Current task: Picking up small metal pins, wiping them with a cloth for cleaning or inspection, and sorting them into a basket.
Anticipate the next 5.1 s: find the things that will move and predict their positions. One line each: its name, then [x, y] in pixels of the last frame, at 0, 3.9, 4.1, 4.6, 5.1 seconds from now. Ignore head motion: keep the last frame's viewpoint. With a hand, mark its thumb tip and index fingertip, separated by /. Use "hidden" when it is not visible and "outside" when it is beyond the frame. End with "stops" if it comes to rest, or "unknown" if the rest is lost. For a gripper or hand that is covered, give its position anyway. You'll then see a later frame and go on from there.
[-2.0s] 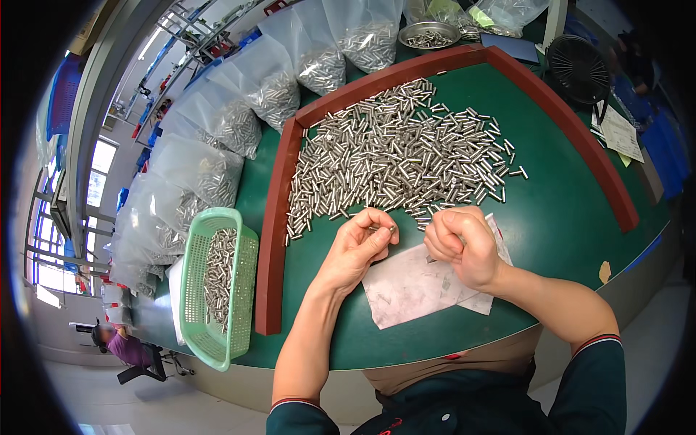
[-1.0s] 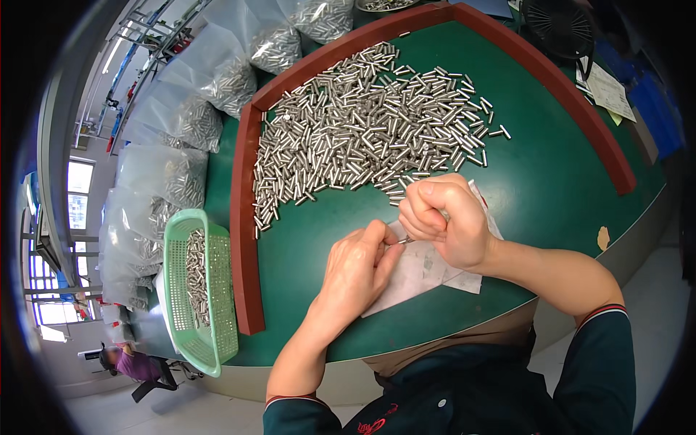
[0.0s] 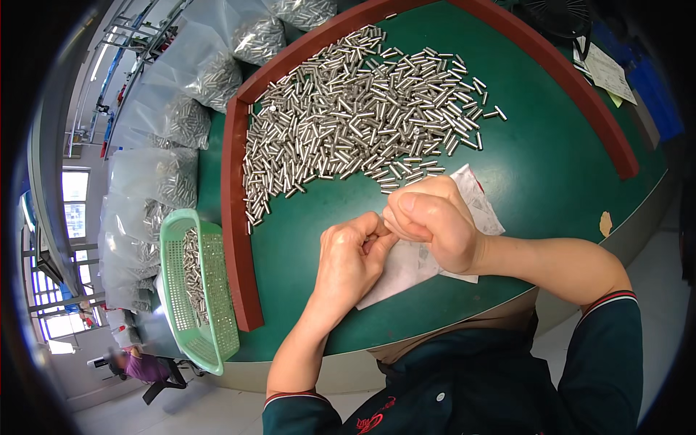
small metal pin: hidden [345, 195] [382, 214] [394, 235] [393, 236]
left hand: [388, 237]/[379, 238] [345, 201]/[349, 195] [373, 229]/[366, 226] [387, 243]/[375, 243] [386, 243]/[376, 245]
right hand: [404, 209]/[425, 227] [401, 188]/[433, 222] [401, 186]/[433, 219] unknown

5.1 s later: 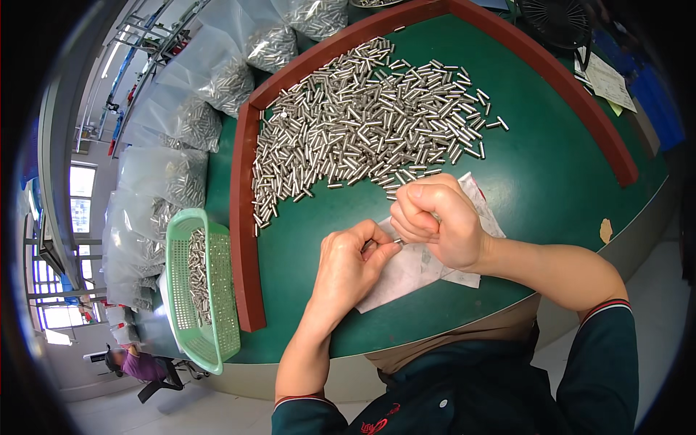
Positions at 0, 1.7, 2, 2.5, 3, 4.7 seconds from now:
small metal pin: [335, 185] [336, 184] [366, 207] [395, 237] [394, 238] [356, 209]
left hand: [390, 248]/[380, 249] [328, 194]/[322, 192] [357, 218]/[351, 217] [385, 246]/[376, 247] [384, 246]/[378, 246] [347, 210]/[361, 202]

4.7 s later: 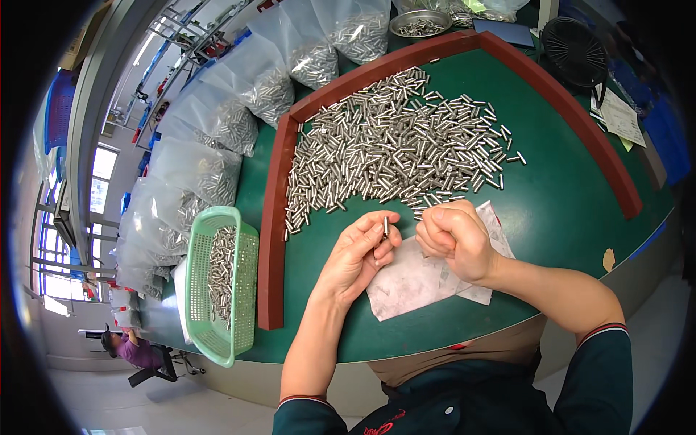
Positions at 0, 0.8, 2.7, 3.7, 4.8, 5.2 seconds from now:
small metal pin: hidden [335, 209] [385, 231] hidden hidden hidden
small metal pin: hidden hidden hidden [333, 208] [369, 235] hidden
left hand: [378, 226]/[391, 220] [330, 214]/[322, 213] [379, 224]/[391, 226] [342, 213]/[340, 220] [363, 212]/[377, 227] [382, 209]/[375, 207]

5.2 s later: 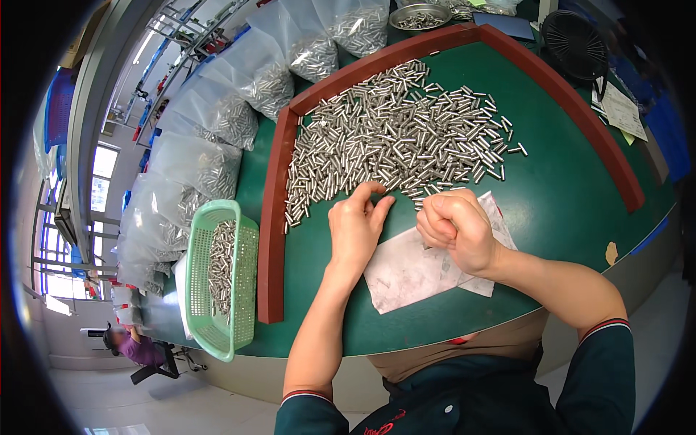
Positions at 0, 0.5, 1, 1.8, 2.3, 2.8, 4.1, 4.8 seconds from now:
small metal pin: [387, 192] [379, 207] [381, 215] [418, 248] [416, 248] [417, 248] [364, 212] hidden
left hand: [384, 201]/[376, 199] [368, 210]/[374, 205] [374, 212]/[384, 211] [411, 254]/[400, 253] [410, 254]/[403, 254] [410, 253]/[402, 254] [355, 209]/[367, 201] [300, 187]/[317, 190]

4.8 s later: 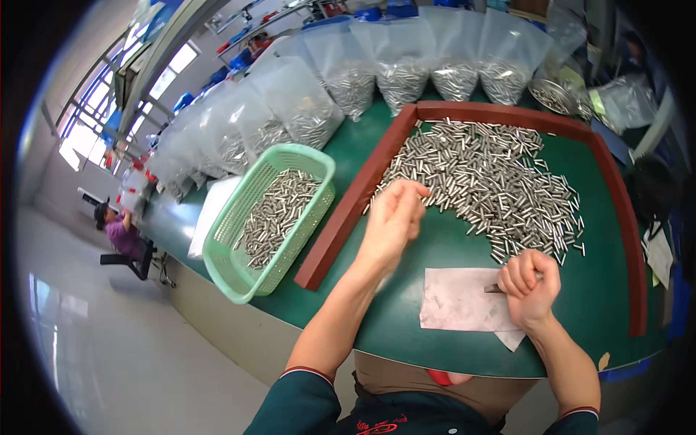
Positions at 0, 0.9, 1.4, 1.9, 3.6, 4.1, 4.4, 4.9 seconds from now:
small metal pin: hidden hidden hidden hidden [464, 235] [462, 235] [446, 230] hidden
left hand: [411, 186]/[422, 197] [461, 235]/[457, 229] [458, 236]/[463, 233] [455, 229]/[463, 232] [459, 231]/[464, 233] [458, 229]/[465, 234] [447, 206]/[454, 226] [500, 182]/[484, 163]
right hand: [531, 252]/[532, 285] [525, 251]/[527, 284] [519, 257]/[523, 286] stops

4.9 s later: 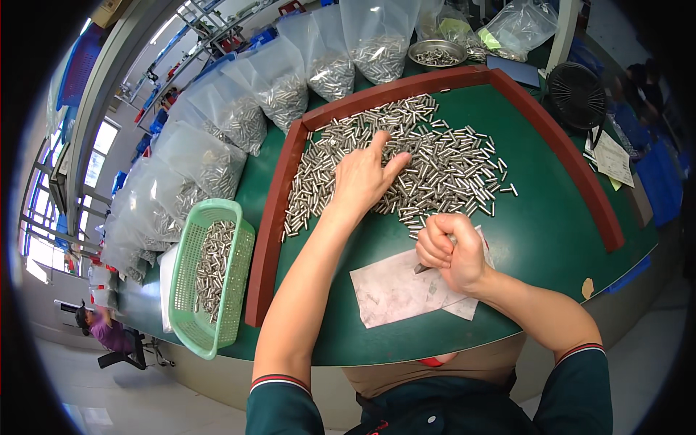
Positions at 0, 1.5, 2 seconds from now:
small metal pin: hidden [344, 239] [361, 228]
left hand: [401, 159]/[381, 147] [337, 244]/[334, 235] [355, 230]/[357, 229]

